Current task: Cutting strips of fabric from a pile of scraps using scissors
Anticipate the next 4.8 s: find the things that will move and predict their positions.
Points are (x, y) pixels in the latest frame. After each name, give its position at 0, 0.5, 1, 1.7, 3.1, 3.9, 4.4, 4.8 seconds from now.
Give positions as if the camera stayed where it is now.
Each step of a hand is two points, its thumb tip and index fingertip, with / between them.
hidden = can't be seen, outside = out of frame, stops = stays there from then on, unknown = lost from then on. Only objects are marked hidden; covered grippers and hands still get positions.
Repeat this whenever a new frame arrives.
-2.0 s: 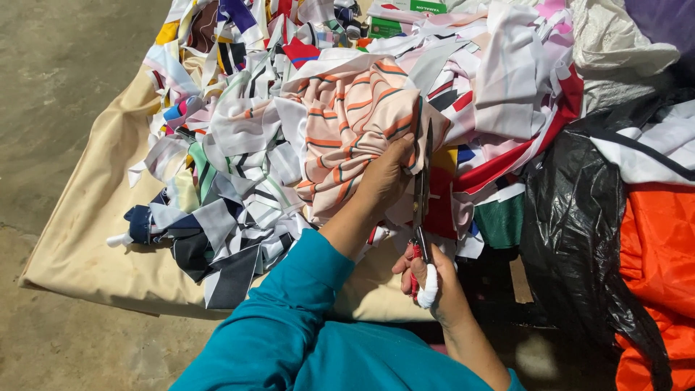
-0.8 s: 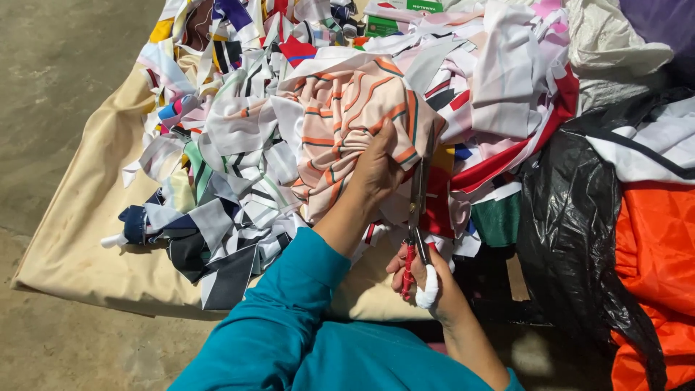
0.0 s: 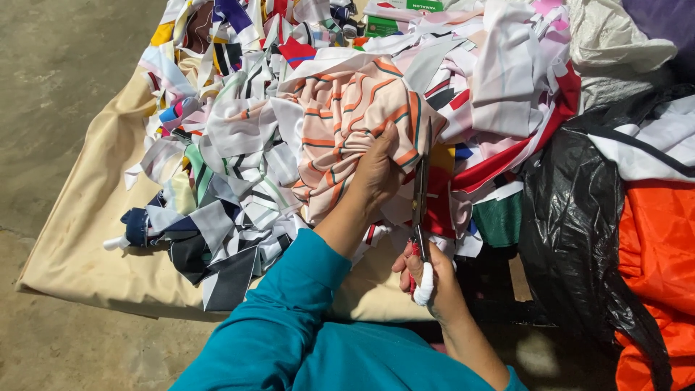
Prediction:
left hand: (395, 123)/(412, 116) (397, 117)/(413, 119) (386, 116)/(393, 99) (411, 112)/(407, 142) (414, 133)/(416, 123) (421, 137)/(420, 135) (426, 143)/(421, 140) (421, 147)/(424, 132)
right hand: (409, 251)/(404, 253) (395, 266)/(404, 262) (399, 262)/(400, 268) (406, 258)/(401, 252) (409, 254)/(403, 252) (413, 250)/(404, 248) stops

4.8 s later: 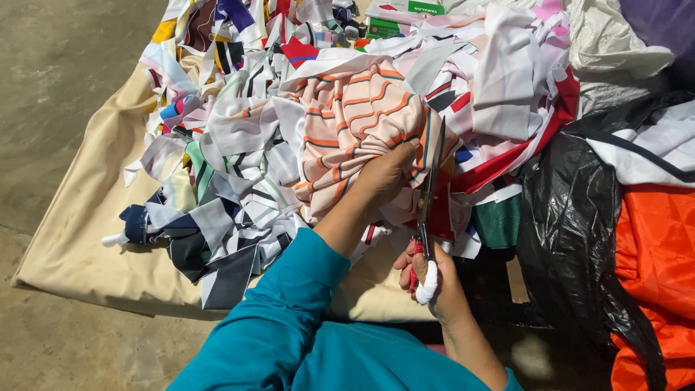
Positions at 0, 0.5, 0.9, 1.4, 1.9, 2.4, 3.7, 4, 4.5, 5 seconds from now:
left hand: (421, 148)/(425, 134) (416, 154)/(418, 135) (415, 160)/(417, 147) (426, 146)/(422, 164) (424, 157)/(430, 149) (425, 161)/(431, 153) (406, 126)/(421, 119) (412, 132)/(425, 117) (414, 133)/(428, 121) (419, 136)/(427, 120)

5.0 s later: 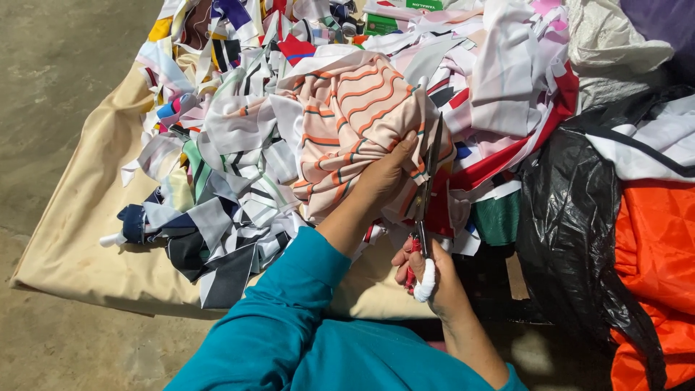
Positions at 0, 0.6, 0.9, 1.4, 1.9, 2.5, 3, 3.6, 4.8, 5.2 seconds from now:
left hand: (418, 132)/(426, 117) (421, 137)/(418, 167) (432, 129)/(433, 136) (409, 129)/(420, 117) (413, 132)/(426, 119) (416, 133)/(429, 120) (420, 133)/(432, 124) (422, 134)/(432, 121) (420, 150)/(418, 144) (427, 134)/(431, 149)
right hand: (411, 247)/(404, 246) (411, 243)/(407, 244) (401, 247)/(402, 252) (414, 252)/(403, 251) (414, 245)/(404, 244) (412, 247)/(406, 246) (417, 244)/(408, 245) (416, 238)/(408, 237) (414, 243)/(400, 241) (419, 233)/(404, 236)

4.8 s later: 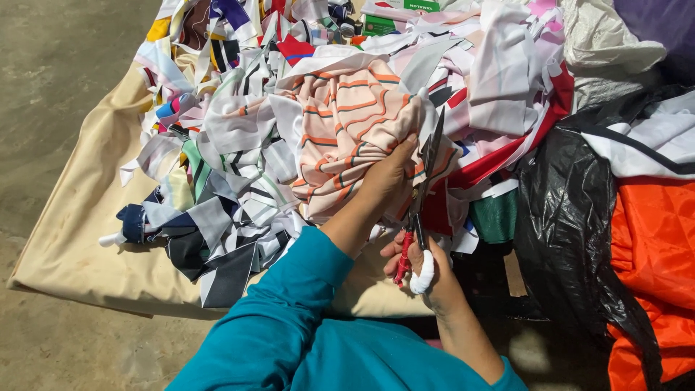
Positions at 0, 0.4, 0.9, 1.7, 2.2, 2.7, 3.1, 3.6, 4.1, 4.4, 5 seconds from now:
large scissors with red and white wrapped handles: (419, 198) (424, 192) (426, 192) (436, 184) (441, 177) (442, 171) (443, 171) (448, 165) (457, 160) (450, 197) (401, 261)
left hand: (417, 149)/(415, 144) (424, 133)/(428, 148) (426, 136)/(430, 137) (424, 148)/(429, 134) (426, 155)/(429, 141) (427, 156)/(430, 140) (429, 154)/(430, 139) (425, 149)/(430, 143) (428, 151)/(434, 141) (369, 109)/(385, 93) (380, 129)/(394, 127)
right hand: (412, 241)/(398, 239) (416, 231)/(402, 234) (415, 232)/(402, 233) (426, 225)/(411, 226) (430, 218)/(416, 221) (431, 214)/(418, 217) (431, 213)/(418, 215) (435, 207)/(423, 210) (446, 201)/(433, 206) (435, 242)/(439, 238) (421, 307)/(434, 280)

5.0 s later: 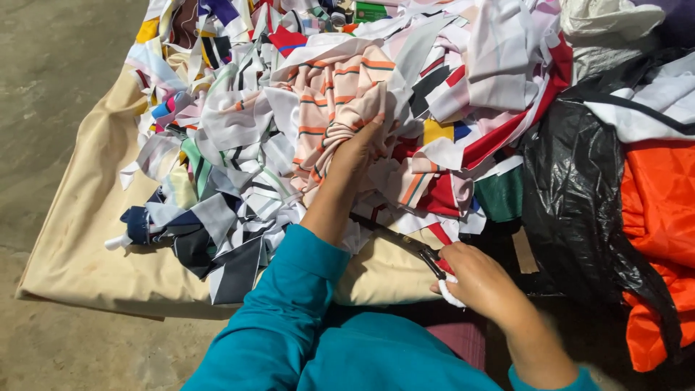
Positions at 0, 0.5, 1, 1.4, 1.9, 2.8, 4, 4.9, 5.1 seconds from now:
peach fabric with orange stripes: (340, 112) (334, 117) (332, 120) (334, 125) (345, 122) (364, 111) (370, 111) (369, 133) (370, 122)
bunch of red, white and striped scraps: (435, 190) (435, 190) (426, 175) (469, 93) (487, 81) stops
left hand: (380, 115)/(393, 113) (330, 109)/(368, 103) (353, 120)/(370, 129) (358, 131)/(374, 141) (400, 142)/(391, 141) (408, 124)/(396, 134) (381, 132)/(395, 131) (440, 218)/(446, 202) (422, 172)/(433, 166)
right hand: (434, 291)/(444, 264) (413, 224)/(403, 184) (439, 137)/(438, 127) outside (387, 147)/(385, 152) (420, 130)/(409, 142) (390, 124)/(389, 119) (415, 123)/(402, 119) (422, 64)/(420, 69)

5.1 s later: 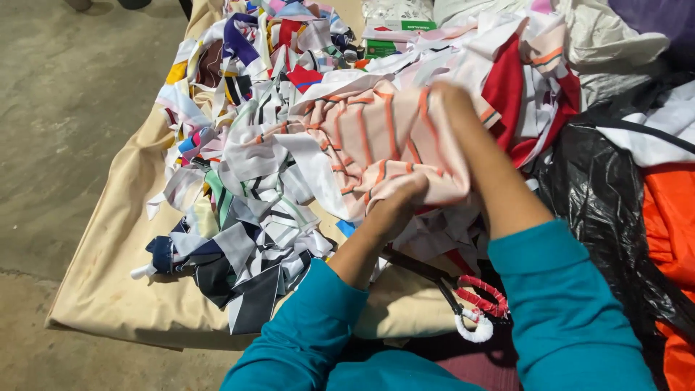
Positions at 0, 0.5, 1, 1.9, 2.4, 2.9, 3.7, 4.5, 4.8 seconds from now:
peach fabric with orange stripes: (386, 143) (371, 123) (382, 130) (376, 122) (374, 120) (375, 115) (381, 118) (356, 128) (353, 137)
left hand: (440, 189)/(450, 183) (411, 149)/(393, 160) (450, 180)/(429, 164) (422, 161)/(439, 156) (446, 164)/(438, 149) (397, 147)/(406, 137) (393, 151)/(400, 145) (370, 168)/(386, 164) (363, 185)/(372, 195)
right hand: (434, 87)/(431, 92) (423, 110)/(430, 115) (458, 139)/(445, 137) (439, 172)/(435, 153) (446, 128)/(445, 136) (452, 144)/(439, 145) (450, 154)/(448, 148) (431, 157)/(422, 145) (402, 209)/(397, 206)

